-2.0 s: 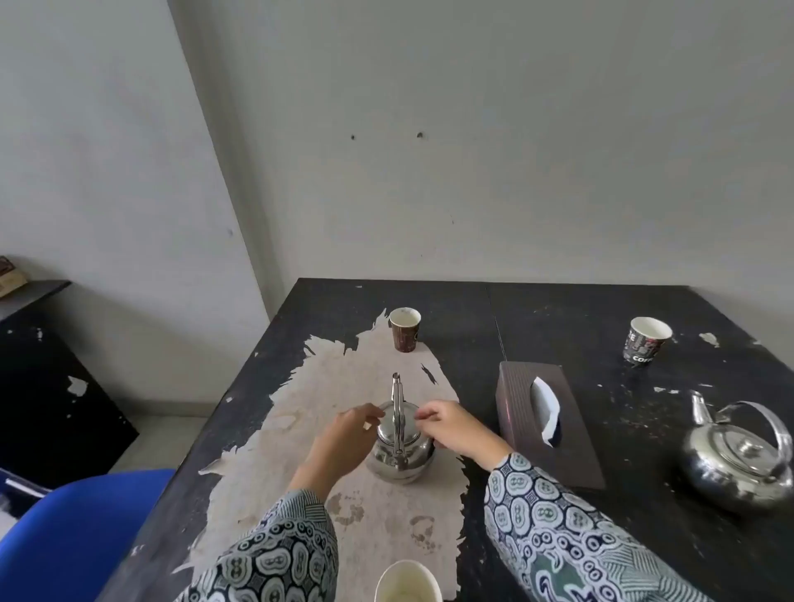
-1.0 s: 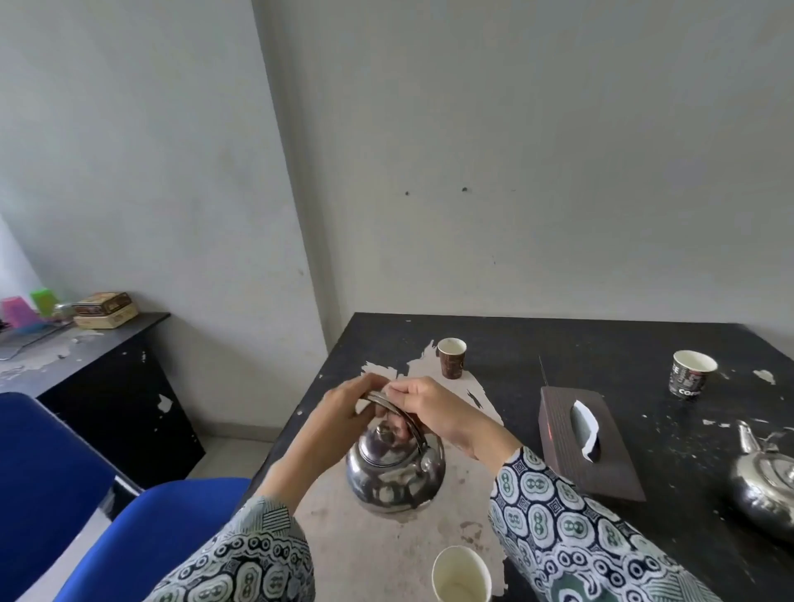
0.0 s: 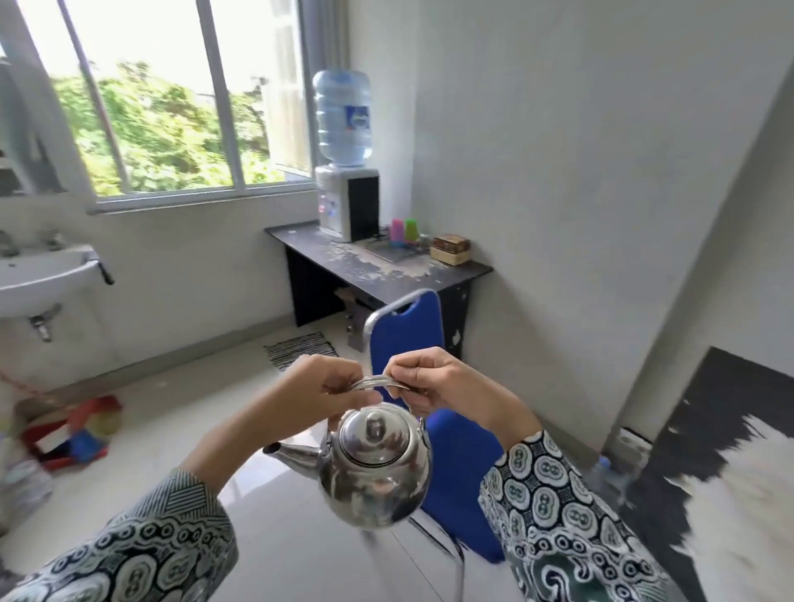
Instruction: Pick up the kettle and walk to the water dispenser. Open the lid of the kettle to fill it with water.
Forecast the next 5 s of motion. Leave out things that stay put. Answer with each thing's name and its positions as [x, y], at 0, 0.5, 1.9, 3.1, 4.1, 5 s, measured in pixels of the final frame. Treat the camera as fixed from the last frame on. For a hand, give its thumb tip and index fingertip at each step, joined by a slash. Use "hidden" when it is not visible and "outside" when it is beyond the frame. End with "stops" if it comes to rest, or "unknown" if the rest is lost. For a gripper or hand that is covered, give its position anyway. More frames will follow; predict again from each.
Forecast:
small steel kettle: [375, 469] [260, 332] [267, 203] [300, 217] [304, 226] [304, 227]
round steel kettle lid: [375, 433] [260, 315] [269, 198] [302, 213] [308, 221] [308, 223]
left hand: [385, 395]/[355, 412] [266, 291]/[238, 301] [272, 186]/[272, 195] [304, 211]/[304, 213] [304, 221]/[316, 221] [303, 220]/[316, 221]
right hand: [389, 373]/[390, 397] [266, 279]/[278, 296] [271, 190]/[274, 194] [307, 214]/[304, 211] [304, 217]/[313, 224] [310, 217]/[312, 223]

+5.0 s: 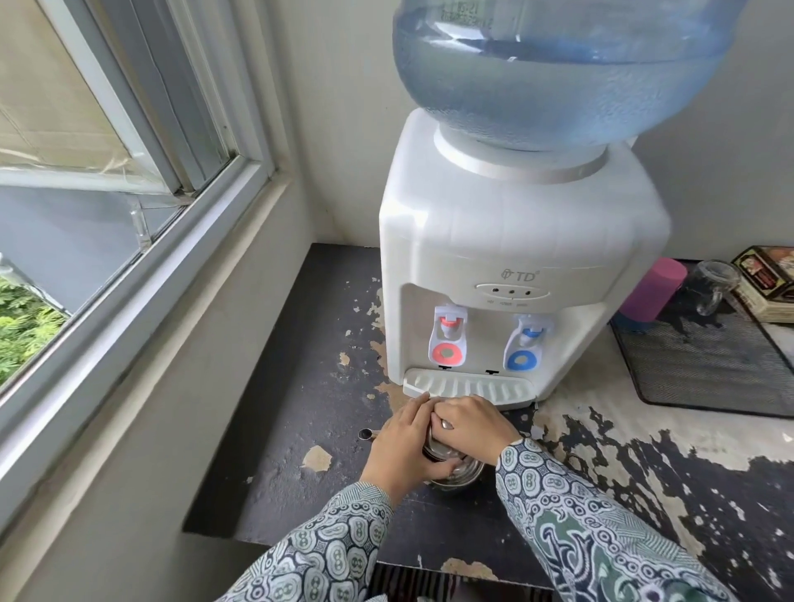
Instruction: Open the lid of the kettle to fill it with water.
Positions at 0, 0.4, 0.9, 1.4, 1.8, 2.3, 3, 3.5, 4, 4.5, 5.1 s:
small steel kettle: [454, 464] [453, 463] [453, 460] [451, 458] [454, 458] [451, 457] [452, 458] [454, 457] [456, 452] [455, 442] [457, 439]
round steel kettle lid: [445, 434] [445, 436] [445, 432] [441, 427] [442, 425] [441, 424] [443, 429] [446, 424] [450, 389] [478, 392] [543, 423]
left hand: [463, 460]/[441, 396] [461, 461]/[439, 398] [463, 460]/[439, 397] [460, 462]/[437, 393] [459, 461]/[439, 396] [461, 463]/[438, 398] [455, 462]/[429, 393] [456, 462]/[433, 388] [460, 434]/[439, 375] [476, 461]/[466, 406] [477, 472]/[464, 394]
right hand: [433, 408]/[439, 415] [433, 408]/[440, 416] [432, 407]/[443, 418] [424, 420]/[445, 420] [432, 408]/[455, 423] [427, 413]/[451, 418] [419, 425]/[444, 420] [426, 420]/[444, 420] [426, 409]/[415, 363] [449, 369]/[451, 392] [540, 410]/[527, 404]

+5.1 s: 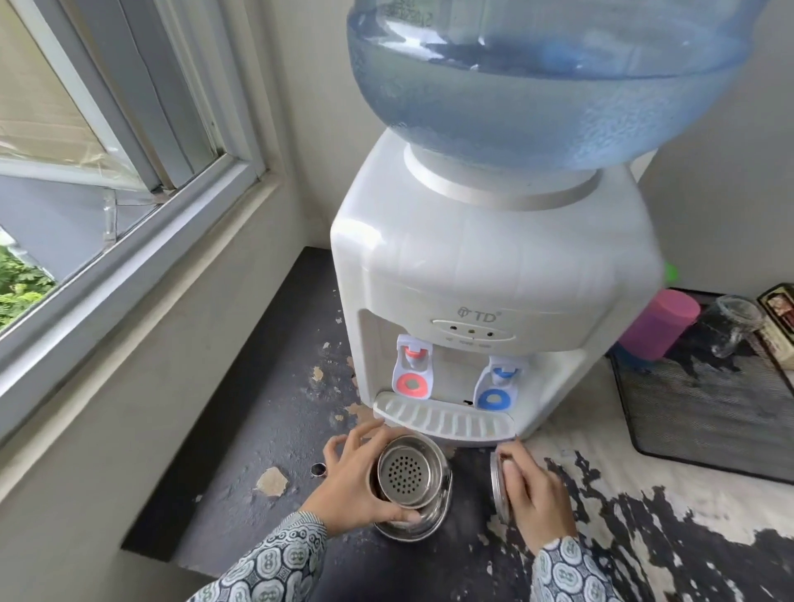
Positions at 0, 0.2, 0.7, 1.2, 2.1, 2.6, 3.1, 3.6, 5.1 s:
small steel kettle: [409, 487] [409, 488] [406, 487] [406, 463] [408, 427] [404, 429] [403, 426] stops
round steel kettle lid: [500, 485] [492, 512] stops
left hand: [427, 526]/[423, 435] [423, 526]/[418, 430] [419, 533]/[407, 426] [409, 532]/[391, 418] [409, 457]/[391, 376] [411, 448]/[389, 376] stops
right hand: [507, 461]/[496, 450] [477, 494]/[490, 476] [441, 452]/[429, 438] [435, 433]/[433, 410] [419, 415]/[452, 379] [413, 395]/[430, 416] [420, 413]/[420, 417] [419, 445]/[423, 427] [420, 443]/[425, 418]

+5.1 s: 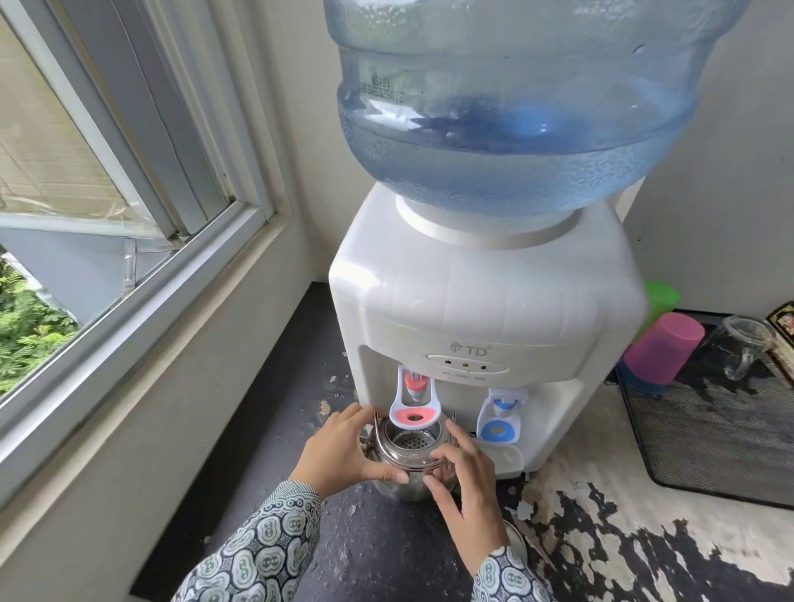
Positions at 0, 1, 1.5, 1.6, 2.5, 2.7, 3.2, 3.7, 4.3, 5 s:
small steel kettle: [411, 457] [410, 459] [416, 460] [415, 462] [412, 463] [409, 460] [412, 487] [403, 532] [402, 534] [396, 543]
round steel kettle lid: [512, 544] [512, 544] [512, 544] [512, 544] [512, 544] [512, 544] [512, 544] [512, 544] [492, 519] [396, 524]
left hand: [414, 482]/[389, 406] [412, 483]/[390, 406] [413, 485]/[391, 406] [413, 485]/[391, 407] [414, 488]/[391, 413] [414, 497]/[391, 419] [419, 542]/[392, 449] [407, 599]/[383, 501] [398, 583]/[380, 489] [393, 550]/[384, 484]
right hand: [424, 477]/[429, 451] [442, 438]/[430, 442] [430, 385]/[448, 426] [428, 389]/[448, 427] [431, 425]/[433, 424] [422, 447]/[431, 416] [423, 494]/[432, 442] [420, 553]/[417, 503] [490, 516]/[497, 504] [393, 534]/[398, 509]

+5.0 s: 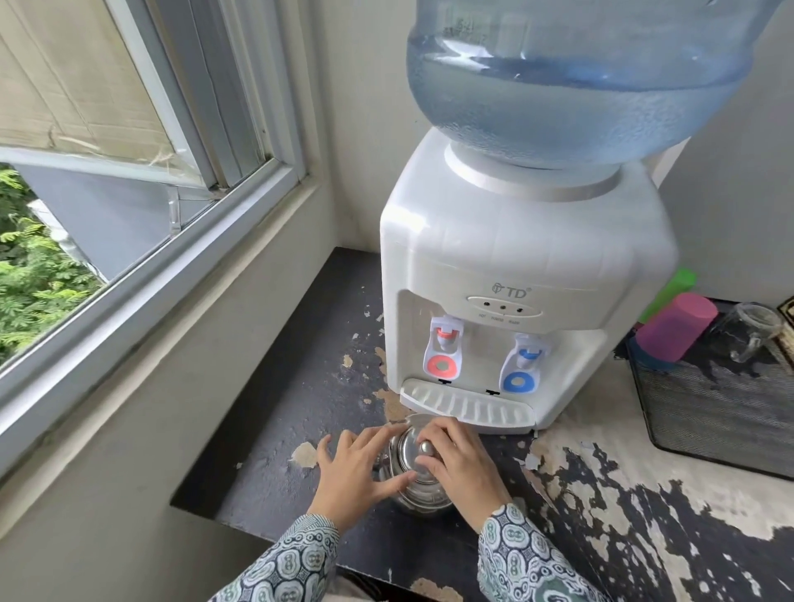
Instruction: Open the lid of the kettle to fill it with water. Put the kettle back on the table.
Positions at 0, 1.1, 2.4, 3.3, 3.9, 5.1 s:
small steel kettle: [419, 472] [420, 468] [466, 575] hidden hidden hidden
round steel kettle lid: [424, 451] [427, 453] [483, 590] hidden hidden hidden
left hand: [419, 474]/[408, 424] [422, 510]/[409, 416] [463, 537]/[453, 543] unknown
right hand: [415, 466]/[421, 444] [424, 502]/[412, 429] [483, 552]/[489, 552] unknown

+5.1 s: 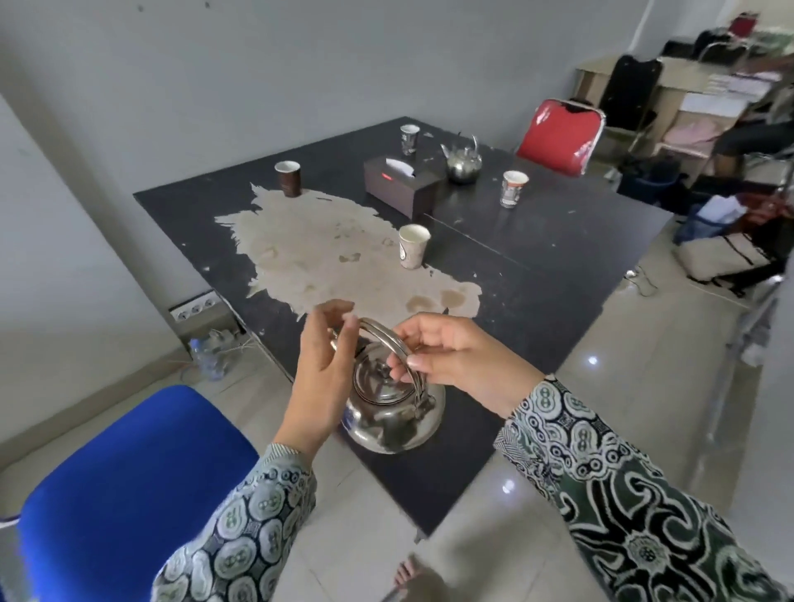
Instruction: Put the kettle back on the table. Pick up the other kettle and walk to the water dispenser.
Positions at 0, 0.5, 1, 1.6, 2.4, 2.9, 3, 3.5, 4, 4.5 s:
small steel kettle: [390, 400] [402, 196] [382, 152] [379, 209] [352, 211] stops
round steel kettle lid: [383, 375] [396, 178] [376, 136] [373, 195] [349, 201] stops
left hand: [358, 315]/[358, 313] [428, 207]/[394, 175] [397, 175]/[372, 136] [381, 217]/[368, 195] [371, 230]/[353, 206] [345, 219]/[331, 201] [343, 215]/[330, 205] [393, 136]/[392, 140] [446, 143]/[445, 146] [459, 143]/[456, 145]
right hand: [406, 361]/[384, 345] [414, 153]/[399, 140] [385, 117]/[377, 106] [383, 189]/[369, 182] [362, 204]/[351, 191] [388, 202]/[378, 201] [396, 197]/[388, 199] [438, 155]/[433, 157] [480, 139]/[477, 140] [468, 138]/[468, 137]

